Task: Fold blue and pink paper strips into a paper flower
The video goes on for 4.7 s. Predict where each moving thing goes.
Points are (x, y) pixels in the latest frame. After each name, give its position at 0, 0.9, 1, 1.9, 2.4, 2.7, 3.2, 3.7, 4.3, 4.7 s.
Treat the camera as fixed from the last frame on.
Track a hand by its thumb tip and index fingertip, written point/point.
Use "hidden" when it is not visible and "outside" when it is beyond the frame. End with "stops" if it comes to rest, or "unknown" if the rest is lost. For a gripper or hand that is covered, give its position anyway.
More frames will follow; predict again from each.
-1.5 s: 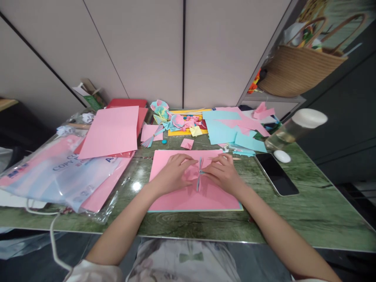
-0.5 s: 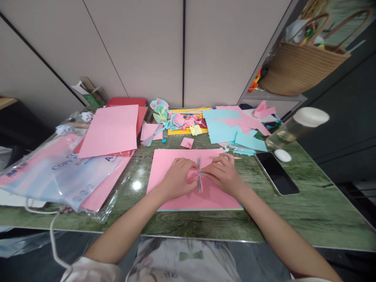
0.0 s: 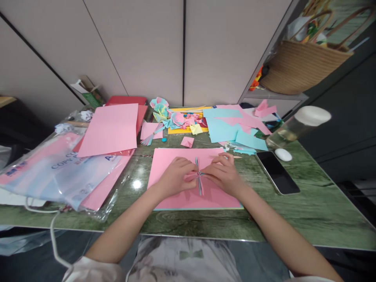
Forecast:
left hand: (194, 178)/(197, 174) (194, 177)/(197, 175) (194, 178)/(197, 176) (197, 181)/(201, 160) (197, 190)/(203, 158) (195, 178)/(196, 165) (196, 176)/(197, 171) (195, 176)/(197, 170) (197, 175)/(198, 171) (195, 175)/(197, 175)
right hand: (205, 174)/(203, 172) (203, 176)/(201, 173) (203, 176)/(201, 174) (203, 174)/(202, 170) (204, 172)/(202, 170) (203, 173)/(202, 170) (202, 177)/(201, 168) (202, 175)/(197, 166) (206, 175)/(202, 172) (206, 176)/(202, 176)

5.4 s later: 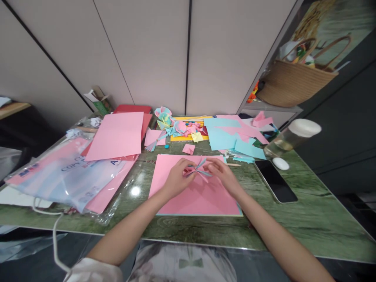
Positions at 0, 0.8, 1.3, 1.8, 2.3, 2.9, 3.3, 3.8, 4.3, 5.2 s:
pink and blue folded paper flower: (197, 168) (198, 181) (198, 184) (198, 182) (197, 185) stops
left hand: (194, 173)/(197, 167) (202, 181)/(197, 175) (201, 179)/(197, 177) (201, 176)/(197, 175) stops
right hand: (208, 168)/(207, 160) (204, 172)/(201, 168) (203, 176)/(198, 171) (203, 175)/(200, 167) (202, 175)/(200, 172) stops

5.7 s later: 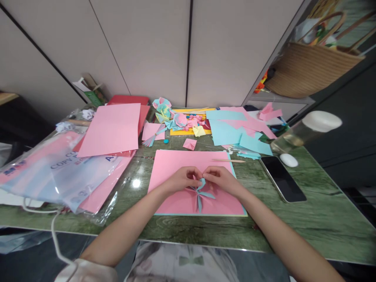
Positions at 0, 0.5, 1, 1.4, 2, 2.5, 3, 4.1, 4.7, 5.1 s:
pink and blue folded paper flower: (199, 191) (199, 192) (204, 194) (196, 190) (193, 180) (202, 189) (199, 192) (201, 188) (203, 186) (204, 190)
thin wooden stick: (229, 161) (229, 161) (229, 161) (229, 161) (221, 155) (216, 167) (210, 169) (212, 167) stops
left hand: (203, 185)/(201, 180) (203, 184)/(201, 178) (204, 185)/(200, 181) (201, 182)/(200, 178) (195, 170)/(195, 167) (205, 180)/(203, 178) (205, 182)/(204, 181) (202, 177)/(201, 172) (204, 177)/(201, 173) (203, 179)/(202, 176)
right hand: (204, 176)/(203, 179) (205, 176)/(202, 173) (204, 176)/(203, 171) (209, 169)/(206, 165) (223, 160)/(221, 159) (207, 174)/(208, 179) (206, 176)/(205, 181) (206, 174)/(207, 178) (207, 177)/(208, 176) (207, 177)/(206, 177)

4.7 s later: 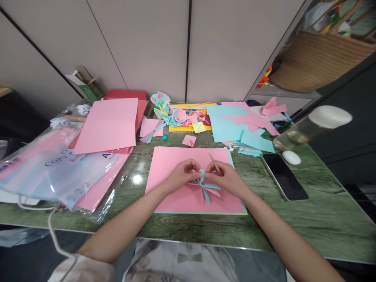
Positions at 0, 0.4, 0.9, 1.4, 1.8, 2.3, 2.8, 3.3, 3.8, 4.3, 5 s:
pink and blue folded paper flower: (202, 185) (203, 188) (202, 186) (202, 185) (201, 186) (201, 186) (202, 183) (199, 182) (198, 184) (196, 188) (195, 188)
thin wooden stick: (215, 164) (213, 164) (217, 165) (213, 165) (214, 164) (213, 164) (213, 162) (206, 169) (207, 172) (204, 176) (197, 173)
left hand: (203, 175)/(201, 171) (202, 178)/(201, 174) (201, 176)/(200, 173) (203, 176)/(200, 172) (204, 177)/(201, 172) (205, 176)/(202, 173) (204, 176)/(201, 171) (201, 176)/(200, 170) (199, 177)/(201, 172) (198, 174)/(199, 175) (192, 175)/(191, 176)
right hand: (207, 175)/(207, 174) (206, 175)/(205, 175) (209, 173)/(207, 174) (205, 176)/(206, 174) (204, 177)/(206, 175) (205, 176)/(207, 175) (205, 173)/(206, 171) (210, 173)/(204, 169) (209, 176)/(204, 171) (205, 178)/(203, 182) (198, 174)/(203, 174)

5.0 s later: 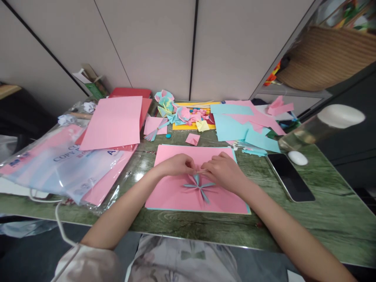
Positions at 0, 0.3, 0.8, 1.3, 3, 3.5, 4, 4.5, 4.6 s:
pink and blue folded paper flower: (199, 186) (199, 185) (201, 186) (205, 190) (201, 184) (204, 186) (206, 190) (201, 183) (201, 181)
thin wooden stick: (201, 172) (198, 170) (199, 173) (212, 177) (214, 167) (215, 164) (211, 168) (213, 163) (215, 165)
left hand: (195, 173)/(194, 174) (192, 172)/(192, 173) (196, 174)/(197, 174) (196, 179)/(200, 177) (201, 178)/(205, 170) (202, 181)/(207, 171) (204, 184)/(213, 174) (202, 179)/(204, 169) (203, 177)/(204, 167)
right hand: (202, 172)/(207, 172) (201, 169)/(205, 170) (205, 170)/(205, 171) (210, 186)/(214, 184) (207, 174)/(210, 178) (206, 172)/(209, 178) (209, 175)/(208, 178) (209, 171)/(207, 172) (208, 173)/(206, 173)

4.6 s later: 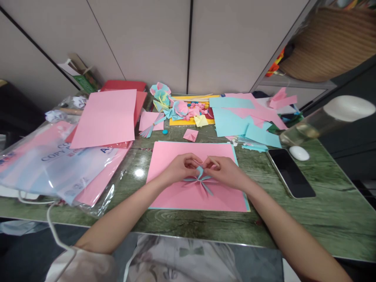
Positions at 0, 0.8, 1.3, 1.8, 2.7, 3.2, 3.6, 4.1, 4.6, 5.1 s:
pink and blue folded paper flower: (199, 179) (197, 180) (198, 179) (197, 176) (200, 169) (200, 167) (201, 167) (199, 166) stops
thin wooden stick: (213, 162) (207, 164) (208, 165) (222, 155) (213, 162) (212, 166) (210, 167) (210, 174) (203, 155) (201, 160)
left hand: (202, 175)/(202, 165) (200, 173)/(201, 168) (199, 172)/(200, 167) (197, 170)/(199, 164) (200, 169)/(200, 163) (202, 167)/(197, 165) (204, 167)/(197, 165) (201, 167)/(196, 164) (196, 161)/(196, 152) (197, 162)/(200, 159)
right hand: (206, 170)/(205, 171) (201, 174)/(206, 179) (203, 169)/(209, 174) (210, 163)/(208, 167) (204, 167)/(212, 172) (207, 167)/(208, 170) (207, 169)/(206, 168) (208, 168)/(205, 166) (213, 157)/(204, 156) (208, 164)/(203, 160)

